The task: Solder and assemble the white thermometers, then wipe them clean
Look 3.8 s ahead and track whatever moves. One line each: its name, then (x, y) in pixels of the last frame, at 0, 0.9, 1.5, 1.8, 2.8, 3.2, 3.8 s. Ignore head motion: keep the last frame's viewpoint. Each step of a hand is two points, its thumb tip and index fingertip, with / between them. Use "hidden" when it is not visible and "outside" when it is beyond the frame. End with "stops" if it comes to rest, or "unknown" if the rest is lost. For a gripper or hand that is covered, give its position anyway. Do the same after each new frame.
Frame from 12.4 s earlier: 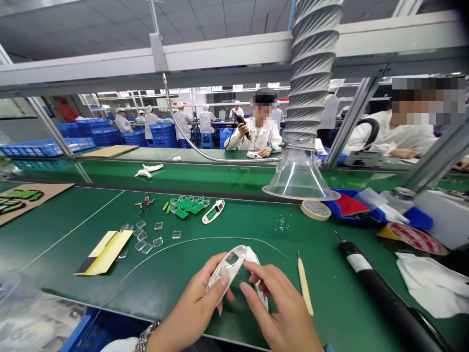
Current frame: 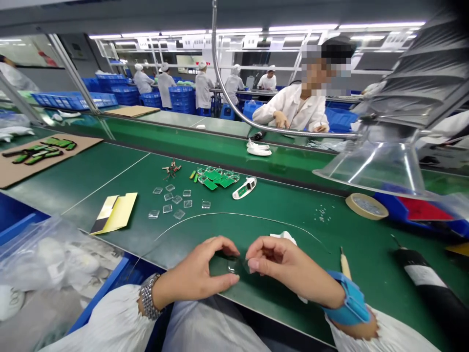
small clear plastic display window: (232, 266) (228, 265) (228, 265) (228, 263) (212, 243) (151, 214) (175, 217)
left hand: (234, 275)/(237, 255) (213, 266)/(215, 259) (210, 263)/(213, 260) (211, 262)/(213, 260) (211, 245)/(213, 230) (155, 197)/(150, 191) (275, 263)/(268, 256)
right hand: (246, 261)/(249, 263) (233, 262)/(230, 265) (231, 262)/(228, 265) (230, 262)/(230, 254) unknown

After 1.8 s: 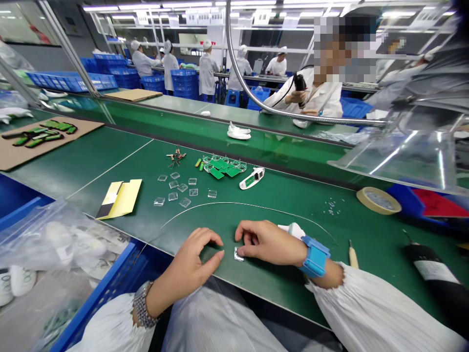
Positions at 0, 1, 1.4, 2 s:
small clear plastic display window: (239, 253) (224, 233) (158, 201) (185, 205)
left hand: (219, 251)/(221, 249) (221, 235)/(222, 219) (161, 184)/(155, 178) (289, 255)/(279, 248)

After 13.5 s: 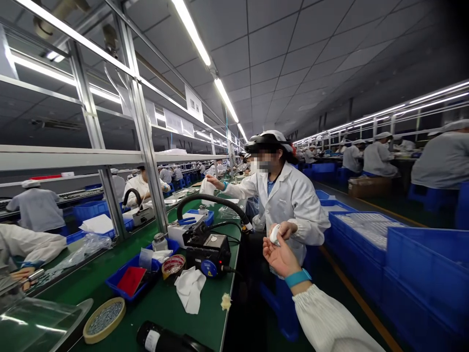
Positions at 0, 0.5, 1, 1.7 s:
white ear thermometer: (275, 235) (275, 242) outside hidden
right hand: (275, 234)/(266, 235) (276, 241)/(268, 245) outside outside

